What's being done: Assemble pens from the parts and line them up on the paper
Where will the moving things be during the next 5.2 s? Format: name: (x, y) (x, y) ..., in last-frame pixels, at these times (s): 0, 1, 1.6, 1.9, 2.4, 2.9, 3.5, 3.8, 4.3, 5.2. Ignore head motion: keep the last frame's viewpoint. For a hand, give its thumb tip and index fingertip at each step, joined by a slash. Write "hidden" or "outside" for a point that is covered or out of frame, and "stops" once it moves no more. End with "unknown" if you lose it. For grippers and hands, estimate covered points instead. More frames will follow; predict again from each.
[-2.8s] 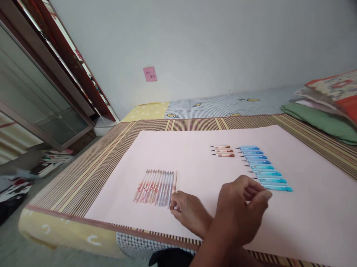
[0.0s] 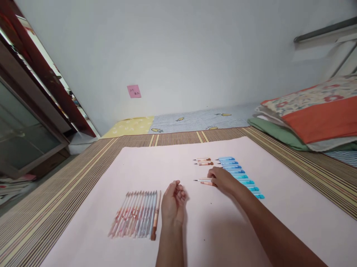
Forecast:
peach rear pen barrel with brown top: (210, 183) (211, 191) stops
cream front pen barrel: (185, 179) (187, 183) (185, 183) (183, 182) (187, 182) (187, 182) (186, 183) (185, 184) (184, 183) (180, 186)
white pen refill: (204, 179) (206, 183) (202, 171) (203, 175) (198, 177) (198, 178) (199, 179) (197, 181) (197, 180) (206, 180)
left hand: (177, 180)/(178, 182) (181, 182)/(183, 185) (180, 183)/(181, 185) (178, 183)/(179, 185) (183, 182)/(184, 183) (190, 182)/(187, 178) (191, 180)/(189, 180) (190, 180)/(187, 185) (190, 179)/(187, 183) (186, 189)/(187, 188)
right hand: (215, 180)/(212, 182) (216, 186)/(214, 188) (211, 170)/(211, 172) (212, 167)/(212, 173) (203, 172)/(202, 175) (208, 168)/(204, 172) (209, 168)/(204, 172) (204, 170)/(199, 177) (206, 171)/(201, 174) (215, 168)/(212, 174)

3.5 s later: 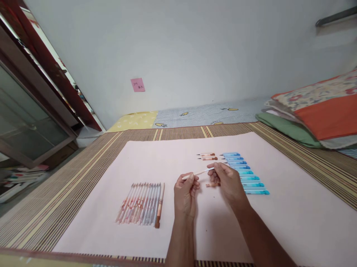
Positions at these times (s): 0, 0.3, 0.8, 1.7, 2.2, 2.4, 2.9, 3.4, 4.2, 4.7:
cream front pen barrel: (189, 177) (189, 177) (187, 176) (183, 179) (182, 181) (178, 177) (181, 180) (184, 184) (185, 185) (181, 183)
white pen refill: (202, 173) (200, 174) (200, 174) (209, 174) (210, 175) (214, 177) hidden hidden hidden (211, 180)
left hand: (194, 173)/(192, 174) (193, 174)/(191, 178) (193, 173)/(190, 177) (189, 182)/(190, 182) (186, 180)/(188, 183) (181, 174)/(181, 177) unknown
right hand: (213, 162)/(208, 167) (208, 164)/(203, 171) (209, 165)/(204, 168) (219, 163)/(215, 169) (217, 164)/(214, 171) (221, 163)/(217, 172) (201, 185)/(199, 186) (205, 184)/(201, 187) (201, 182)/(201, 186) (210, 179)/(207, 182)

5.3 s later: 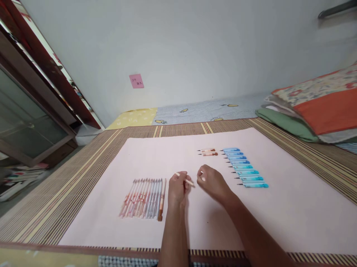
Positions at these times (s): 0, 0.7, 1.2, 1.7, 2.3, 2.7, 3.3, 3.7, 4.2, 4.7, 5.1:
cream front pen barrel: (187, 180) (190, 181) (188, 179) (188, 179) (187, 178) (180, 175) (178, 171) (175, 169) (177, 170) (192, 171) (186, 168)
white pen refill: (214, 175) (219, 176) (205, 167) (201, 168) (200, 168) (193, 170) (196, 165) (195, 169) (195, 171) (199, 171) (194, 165)
left hand: (189, 170)/(186, 174) (191, 169)/(190, 174) (188, 169)/(188, 171) (188, 168)/(188, 171) (187, 167)/(188, 170) (182, 166)/(182, 167) (177, 166)/(178, 163) (171, 166)/(172, 164) (174, 166)/(175, 165) (191, 168)/(192, 167) (183, 169)/(187, 167)
right hand: (201, 176)/(199, 178) (220, 155)/(212, 164) (220, 156)/(208, 164) (213, 159)/(204, 167) (209, 161)/(201, 167) (200, 165)/(201, 177) (201, 166)/(201, 173) (201, 168)/(206, 177) (200, 169)/(204, 177) (203, 166)/(198, 174) (218, 159)/(210, 155)

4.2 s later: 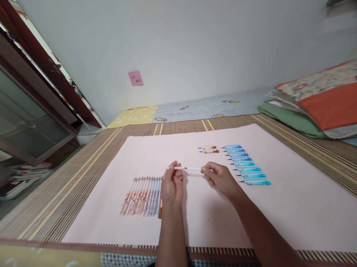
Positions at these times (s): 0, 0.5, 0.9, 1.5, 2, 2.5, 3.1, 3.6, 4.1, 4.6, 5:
peach rear pen barrel with brown top: (213, 177) (213, 177) (213, 177) (217, 166) (212, 163) (207, 168) (212, 165) (218, 162) stops
cream front pen barrel: (177, 168) (193, 169) (187, 166) (187, 167) (186, 166) (189, 168) (188, 168) (193, 169) (196, 168) stops
left hand: (174, 164)/(175, 163) (191, 166)/(192, 165) (183, 167)/(187, 165) (181, 166)/(184, 165) (181, 163)/(183, 164) (186, 163)/(187, 167) (192, 168)/(190, 162) (200, 171)/(194, 162) (201, 171)/(195, 163) (199, 167)/(196, 166) (195, 165)/(194, 173)
right hand: (200, 167)/(205, 174) (204, 164)/(199, 172) (219, 157)/(211, 152) (213, 168)/(215, 170) (213, 165)/(212, 163) (206, 170)/(206, 168) (207, 164)/(208, 168) (203, 161)/(207, 172) (207, 160)/(210, 171) (208, 160)/(208, 168) (202, 164)/(200, 162)

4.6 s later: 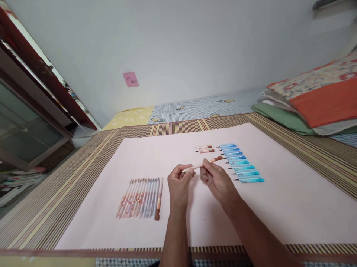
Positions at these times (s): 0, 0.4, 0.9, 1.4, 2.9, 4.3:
peach rear pen barrel with brown top: (213, 160) (212, 160) (214, 162) (213, 161) (203, 167) (170, 208)
cream front pen barrel: (191, 168) (193, 169) (191, 167) (189, 168) (180, 166) (168, 187)
left hand: (194, 168)/(191, 167) (190, 166)/(190, 173) (190, 166)/(189, 166) (191, 167)/(190, 166) (183, 164)/(186, 166) (126, 175)/(131, 173)
right hand: (203, 160)/(202, 169) (197, 164)/(195, 163) (198, 162)/(196, 167) (199, 161)/(200, 173) (214, 159)/(191, 162) (168, 206)/(167, 188)

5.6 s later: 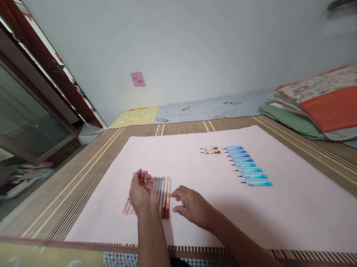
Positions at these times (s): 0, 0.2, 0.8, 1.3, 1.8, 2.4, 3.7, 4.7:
peach rear pen barrel with brown top: (214, 152) (214, 152) (211, 156) (214, 162) (214, 170) (217, 175) stops
cream front pen barrel: hidden hidden hidden hidden (211, 168) (209, 168) (191, 168) (193, 166)
white pen refill: (205, 152) (205, 152) (207, 155) (208, 162) (210, 166) (211, 166) (212, 159) (208, 161)
left hand: (137, 171)/(141, 171) (152, 165)/(154, 166) (163, 164)/(164, 165) (168, 165)/(168, 165) (173, 165)/(172, 166) (192, 167)/(191, 168) (185, 171)/(186, 170) (186, 169)/(187, 168)
right hand: (177, 208)/(171, 200) (204, 166)/(200, 166) (217, 155)/(213, 153) (218, 162)/(215, 162) (221, 168)/(218, 170) (218, 167)/(214, 167) (221, 156)/(220, 157) (215, 155)/(213, 157)

